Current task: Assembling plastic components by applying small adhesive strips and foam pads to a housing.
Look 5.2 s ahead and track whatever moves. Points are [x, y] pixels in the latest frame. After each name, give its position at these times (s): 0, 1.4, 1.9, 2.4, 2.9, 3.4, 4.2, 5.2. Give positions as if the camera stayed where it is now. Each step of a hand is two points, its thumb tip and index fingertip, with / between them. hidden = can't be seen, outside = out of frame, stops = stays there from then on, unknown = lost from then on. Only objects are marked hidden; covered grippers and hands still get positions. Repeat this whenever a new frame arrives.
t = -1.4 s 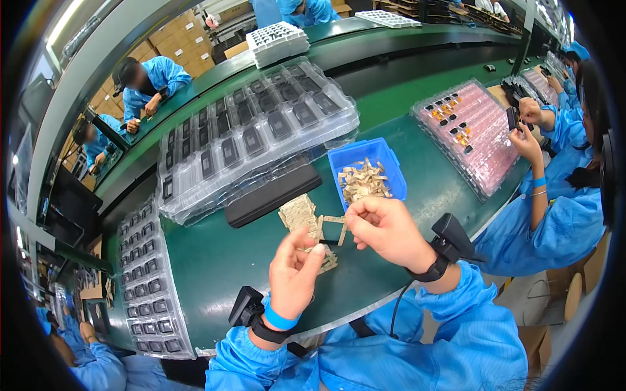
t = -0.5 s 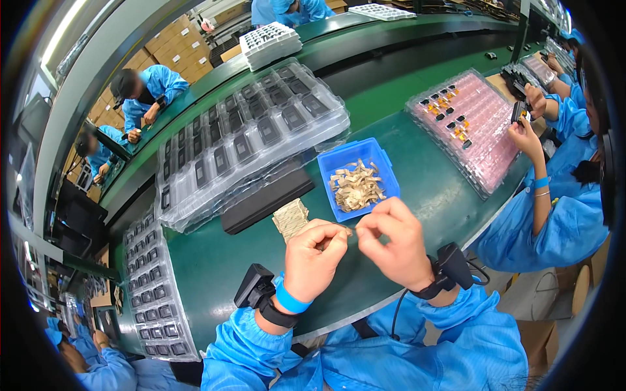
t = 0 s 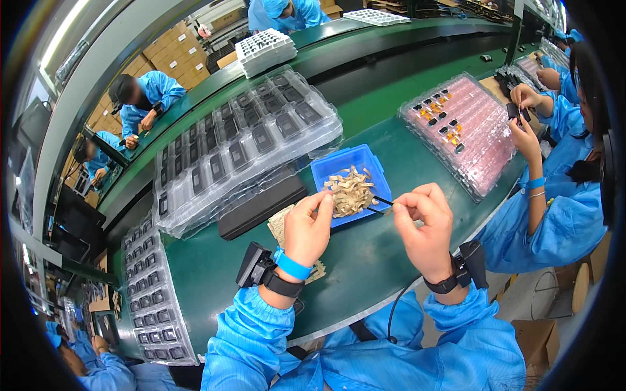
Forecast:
black plastic housing: [297, 307] [281, 314] stops
rectangular adhesive foam frame: [379, 204] [298, 308] stops
left hand: [328, 195]/[331, 195] [300, 327]/[268, 307] [299, 326]/[290, 321] [299, 327]/[289, 321] [299, 327]/[290, 321] [299, 328]/[287, 316] [300, 326]/[290, 321] [281, 303]/[281, 293]
right hand: [394, 208]/[397, 203] [305, 302]/[311, 302] [305, 303]/[311, 302] [305, 303]/[310, 303] [304, 303]/[309, 302] [305, 305]/[309, 302] [304, 305]/[309, 301] [303, 299]/[302, 293]

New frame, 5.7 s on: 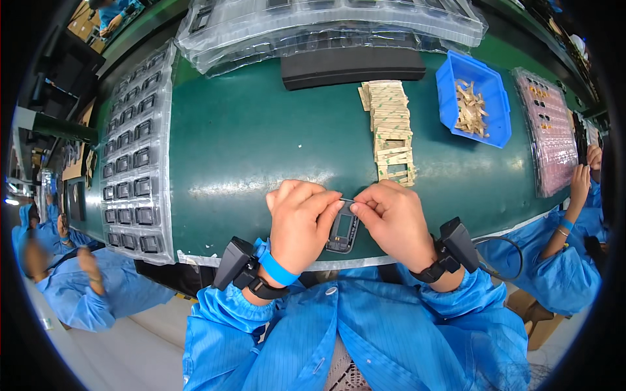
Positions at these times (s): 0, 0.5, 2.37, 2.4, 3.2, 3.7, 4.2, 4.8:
black plastic housing: [342, 227] [338, 224] [325, 229] [325, 229] [331, 223] [323, 222] [337, 219] [329, 208]
rectangular adhesive foam frame: [343, 225] [340, 223] hidden hidden [333, 223] [326, 222] [338, 219] [329, 208]
left hand: [336, 204]/[337, 196] [330, 208]/[330, 201] [325, 245]/[335, 231] [324, 245]/[335, 231] [324, 245]/[333, 236] [321, 242]/[326, 234] [324, 214]/[323, 206] [319, 219]/[307, 223]
right hand: [355, 206]/[361, 205] [359, 208]/[367, 212] [322, 220]/[321, 219] [322, 219]/[321, 217] [375, 205]/[373, 202] [488, 96]/[486, 91] [356, 210]/[356, 203] [345, 211]/[355, 212]

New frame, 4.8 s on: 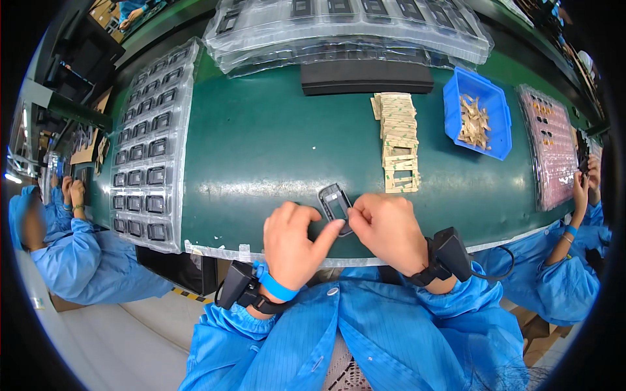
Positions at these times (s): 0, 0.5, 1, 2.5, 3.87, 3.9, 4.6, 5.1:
black plastic housing: [336, 208] [334, 215] [340, 217] [349, 214] [343, 214] [343, 214] [303, 21] [262, 17]
rectangular adhesive foam frame: [336, 208] [336, 214] [340, 217] [348, 214] [342, 214] [342, 214] [307, 31] hidden
left hand: [326, 219]/[314, 222] [334, 236]/[313, 191] [342, 236]/[331, 219] [338, 237]/[319, 199] [331, 203]/[328, 201] [332, 203]/[328, 201] [324, 195]/[316, 182] [329, 196]/[323, 184]
right hand: [351, 212]/[361, 213] [358, 214]/[354, 199] [345, 217]/[347, 208] [456, 126]/[459, 129] [353, 204]/[358, 202] [354, 203]/[360, 202] [333, 31]/[336, 28] [275, 12]/[280, 11]

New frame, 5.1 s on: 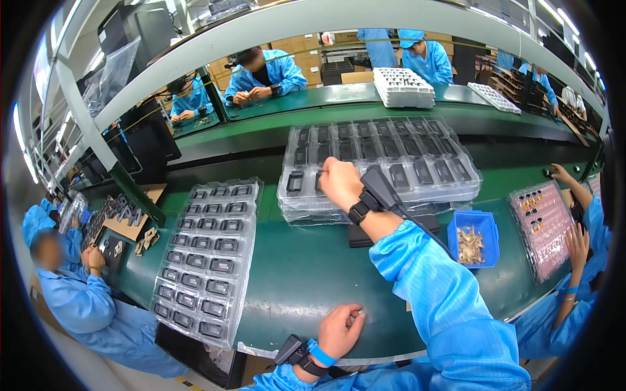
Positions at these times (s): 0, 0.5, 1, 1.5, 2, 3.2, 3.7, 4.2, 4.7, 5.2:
black plastic housing: [344, 169] [338, 164] [357, 315] [384, 332] [394, 330] stops
rectangular adhesive foam frame: hidden hidden [418, 298] [418, 298] [416, 299] [423, 290] [441, 287] [460, 263] [468, 273] [495, 257]
left hand: [364, 315]/[359, 307] [364, 314]/[360, 308] [352, 315]/[360, 312] [380, 329]/[376, 325] [402, 309]/[398, 308] [404, 298]/[408, 301] [422, 292]/[423, 294] [449, 279]/[448, 278] [455, 275]/[456, 276] [454, 248]/[452, 245]
right hand: [326, 174]/[329, 172] [333, 176]/[343, 178] [362, 333]/[365, 330] [417, 311]/[419, 307] [420, 312]/[420, 306] [477, 235]/[478, 232] [453, 272]/[447, 275] [455, 285]/[461, 275] [468, 276]/[470, 273] [501, 257]/[496, 259]

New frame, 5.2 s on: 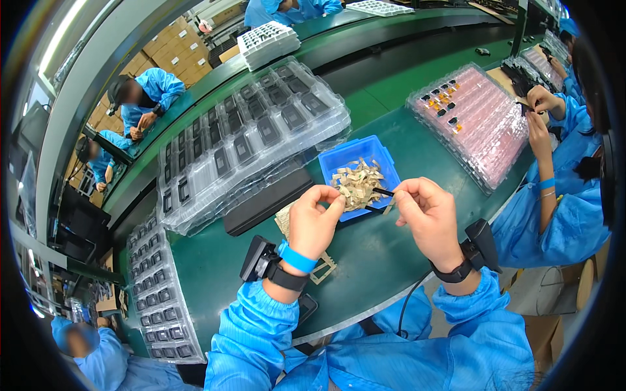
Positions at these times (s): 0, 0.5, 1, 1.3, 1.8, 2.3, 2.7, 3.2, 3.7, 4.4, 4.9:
rectangular adhesive foam frame: [379, 200] [379, 200] [321, 260] [311, 285] [309, 307] [310, 309] [310, 309] [310, 308] [309, 309] [307, 309] [305, 305]
left hand: [340, 197]/[339, 194] [335, 180]/[343, 189] [304, 255]/[308, 259] [298, 287]/[299, 286] [311, 327]/[286, 309] [312, 328]/[298, 318] [312, 328]/[302, 321] [312, 327]/[302, 320] [312, 328]/[301, 317] [311, 327]/[290, 315] [313, 323]/[288, 314]
right hand: [397, 193]/[393, 197] [396, 197]/[396, 198] [343, 257]/[344, 250] [320, 280]/[323, 277] [316, 301]/[322, 301] [318, 302]/[324, 301] [318, 303]/[322, 299] [319, 303]/[323, 299] [317, 303]/[320, 299] [316, 302]/[317, 299] [317, 288]/[314, 282]

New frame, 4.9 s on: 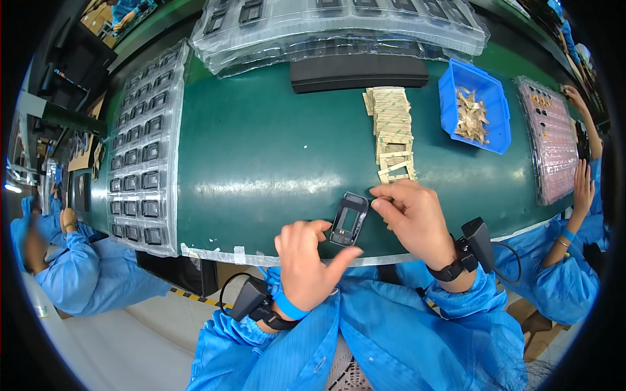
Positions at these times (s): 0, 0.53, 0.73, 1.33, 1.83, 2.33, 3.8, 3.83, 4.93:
black plastic housing: [348, 219] [347, 221] [346, 222] [349, 209] [337, 222] [335, 222] [340, 223] [340, 222] [346, 221]
rectangular adhesive foam frame: [349, 218] [348, 220] [347, 221] [350, 208] [338, 221] [336, 221] [340, 222] [340, 221] [346, 220]
left hand: [348, 246]/[325, 223] [339, 203]/[341, 192] [342, 203]/[342, 193] [347, 221]/[343, 211] [330, 243]/[341, 233] [333, 244]/[342, 235] [329, 242]/[340, 234] [328, 242]/[339, 234] [332, 216]/[332, 206]
right hand: [376, 203]/[374, 194] [364, 206]/[365, 199] [361, 205]/[365, 203] [366, 205]/[375, 208] [366, 225]/[361, 211] [365, 229]/[350, 215] [356, 209]/[354, 202] [362, 208]/[360, 201] [352, 214]/[356, 207]

